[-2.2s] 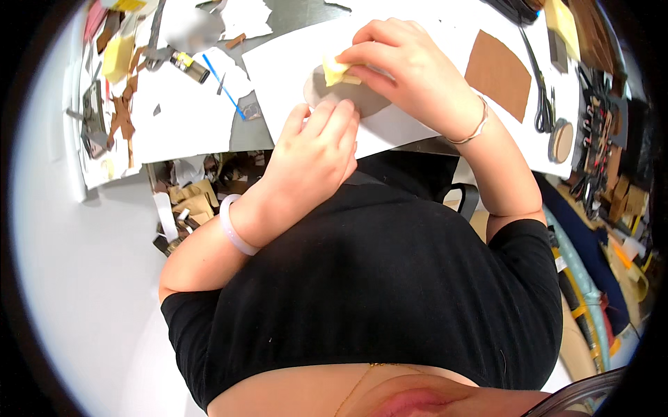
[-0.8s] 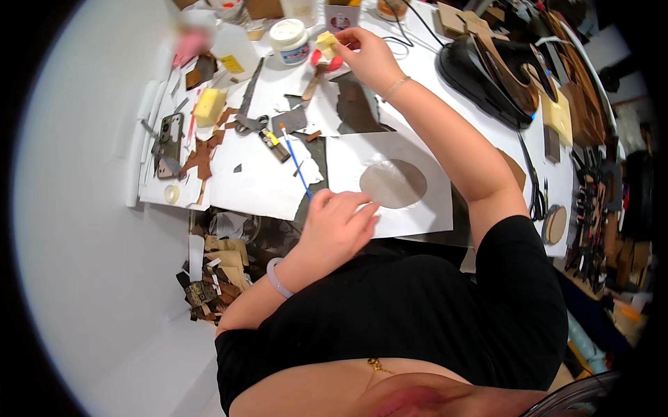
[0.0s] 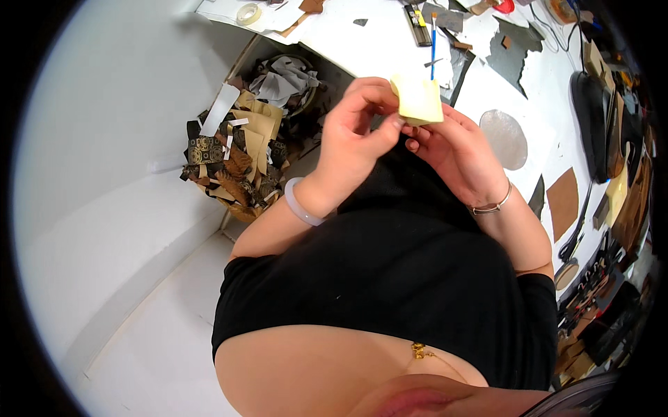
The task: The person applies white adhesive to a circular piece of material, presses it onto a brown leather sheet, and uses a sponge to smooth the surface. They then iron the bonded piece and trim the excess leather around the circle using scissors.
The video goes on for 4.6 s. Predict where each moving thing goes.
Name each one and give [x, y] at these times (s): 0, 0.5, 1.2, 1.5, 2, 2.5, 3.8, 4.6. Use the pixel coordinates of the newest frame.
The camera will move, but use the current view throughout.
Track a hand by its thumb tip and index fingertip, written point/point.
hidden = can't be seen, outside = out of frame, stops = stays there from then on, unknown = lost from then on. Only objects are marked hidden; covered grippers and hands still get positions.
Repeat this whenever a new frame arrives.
small pale yellow sponge: [419, 100] [266, 69] hidden hidden hidden hidden hidden hidden
beige oval card piece: [503, 139] [503, 139] [503, 139] [507, 140] [518, 139] [597, 186] [574, 213] [565, 213]
left hand: [396, 116]/[394, 97] [265, 80]/[254, 71] [386, 134]/[386, 125] [450, 143]/[475, 111] [450, 137]/[472, 104] [471, 131]/[491, 99] [556, 212]/[592, 205] [551, 210]/[581, 206]
right hand: [428, 114]/[407, 105] [541, 214]/[540, 191] [487, 168]/[526, 125] [489, 165]/[527, 123] [499, 161]/[542, 117] [607, 209]/[591, 157] [576, 283]/[580, 269] [568, 275]/[574, 264]

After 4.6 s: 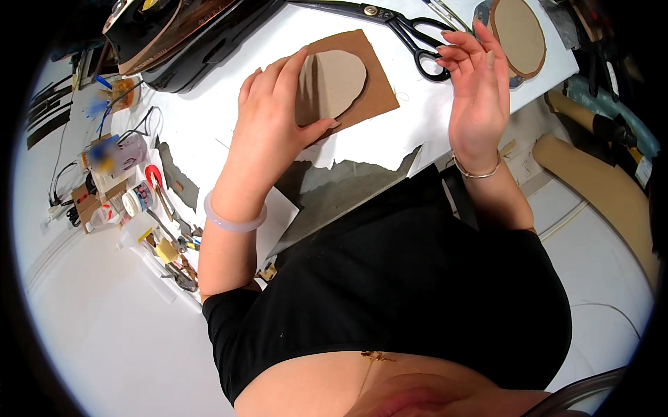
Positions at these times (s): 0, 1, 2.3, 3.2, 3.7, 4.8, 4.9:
beige oval card piece: [328, 88] [315, 90] [315, 90] [315, 90] [315, 90] [327, 202] hidden
white paper sheet: [269, 217] [269, 217] [250, 199] [254, 178] [244, 206] [203, 272] [203, 272]
brown leather sheet: [339, 85] [339, 85] [339, 85] [339, 85] [339, 85] [333, 213] [294, 191]
left hand: [325, 120]/[308, 53] [171, 252]/[162, 239] [232, 252]/[219, 254] [268, 232]/[243, 215] [239, 250]/[232, 244] [328, 244]/[290, 228] [293, 243]/[235, 232]
right hand: [487, 60]/[473, 24] [418, 93]/[404, 96] [262, 180]/[279, 166] [297, 227]/[268, 196] [278, 216]/[254, 223] [362, 208]/[326, 214] [311, 185]/[286, 164]

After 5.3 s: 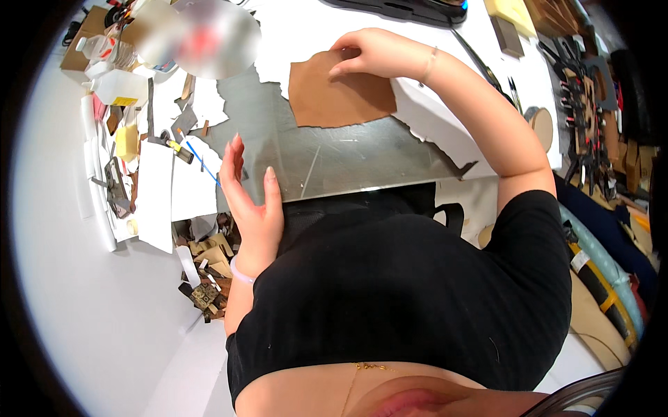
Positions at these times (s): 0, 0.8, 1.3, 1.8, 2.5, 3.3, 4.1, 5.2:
black and bronze cordless iron: hidden outside [344, 87] [327, 85] [320, 95] [318, 79] [367, 58] [355, 107]
left hand: [265, 174]/[232, 145] [304, 171]/[298, 139] [286, 180]/[274, 156] [283, 184]/[270, 163] [281, 186]/[265, 170] [273, 190]/[263, 173] [269, 186]/[257, 169] [271, 182]/[258, 167]
right hand: [336, 71]/[336, 52] outside [365, 91]/[351, 56] [347, 89]/[343, 56] [336, 109]/[333, 79] [330, 86]/[329, 57] [366, 45]/[383, 24] [370, 127]/[373, 97]

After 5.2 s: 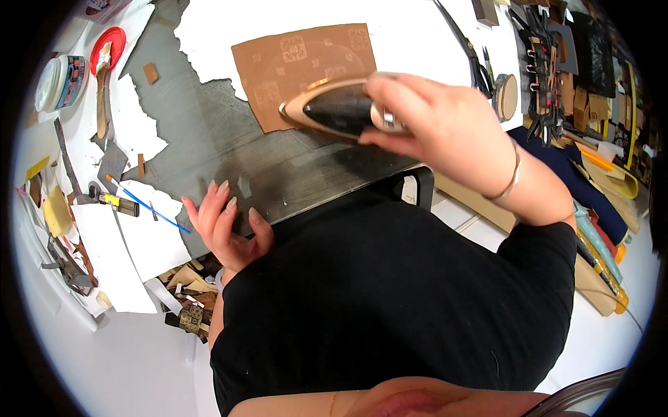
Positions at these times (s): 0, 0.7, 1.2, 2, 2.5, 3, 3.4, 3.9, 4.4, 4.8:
black and bronze cordless iron: [353, 109] [306, 63] [296, 72] [317, 60] [343, 35] [319, 77] [321, 109] [282, 34] [355, 133] outside
left hand: [244, 208]/[229, 202] [242, 211]/[231, 203] [240, 211]/[226, 204] [238, 207]/[217, 202] [223, 205]/[201, 195] [221, 202]/[196, 193] [213, 205]/[185, 192] [205, 204]/[176, 191] [199, 202]/[172, 187] [298, 139]/[289, 98]
right hand: [374, 134]/[381, 99] [307, 58]/[313, 24] [296, 78]/[305, 38] [320, 52]/[331, 19] [341, 22]/outside [305, 74]/[311, 33] [308, 120]/[311, 82] [259, 20]/outside [348, 159]/[351, 128] unknown

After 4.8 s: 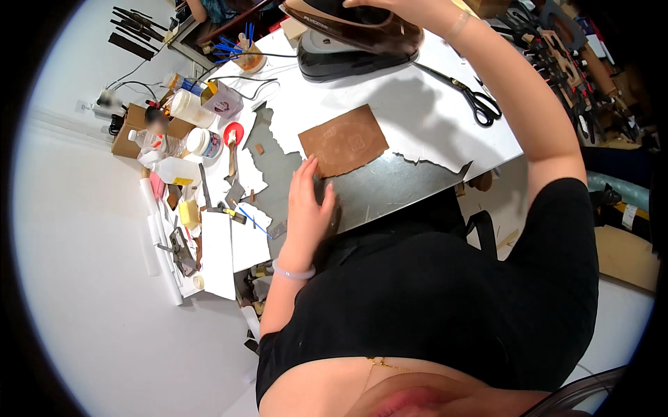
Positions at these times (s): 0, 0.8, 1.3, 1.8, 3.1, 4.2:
beige oval card piece: hidden hidden hidden hidden [303, 205] [275, 190]
brown leather sheet: [343, 141] [343, 141] [333, 149] [333, 160] [309, 207] [275, 191]
black and bronze cordless iron: [353, 23] [335, 43] [340, 44] [346, 45] hidden hidden
large black scissors: [467, 94] [467, 94] [467, 94] [467, 94] [460, 104] [412, 186]
left hand: [329, 186]/[315, 161] [355, 182]/[337, 147] [301, 143]/[289, 136] [286, 146]/[273, 141] [296, 212]/[297, 203] [258, 207]/[259, 196]
right hand: [351, 1]/outside [324, 29]/[318, 2] [350, 177]/[340, 143] [355, 189]/[345, 159] [469, 124]/[470, 113] [418, 217]/[420, 218]

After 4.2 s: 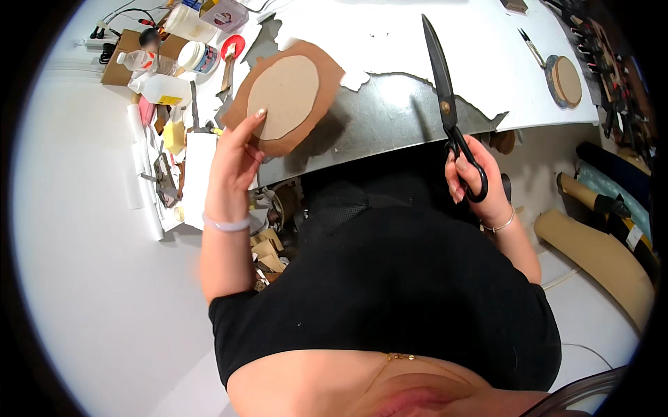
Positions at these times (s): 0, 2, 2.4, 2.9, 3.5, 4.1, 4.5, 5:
beige oval card piece: [283, 97] [251, 108] [259, 105] [257, 104] [251, 105] [259, 107] [273, 110] [273, 107]
brown leather sheet: [283, 99] [259, 111] [267, 108] [266, 108] [261, 109] [267, 113] [279, 115] [280, 112]
large black scissors: [450, 120] [376, 154] [379, 150] [381, 151] [381, 151] [384, 157] [386, 153] [387, 151]
left hand: [259, 113]/[263, 104] [247, 127]/[212, 100] [257, 124]/[215, 95] [255, 123]/[213, 97] [245, 125]/[208, 98] [239, 149]/[213, 92] [256, 153]/[241, 99] [258, 145]/[235, 97]
right hand: [453, 157]/[453, 160] [395, 226]/[392, 184] [396, 226]/[394, 182] [396, 225]/[397, 182] [392, 221]/[398, 182] [411, 232]/[400, 186] [410, 230]/[401, 181] [402, 228]/[402, 182]

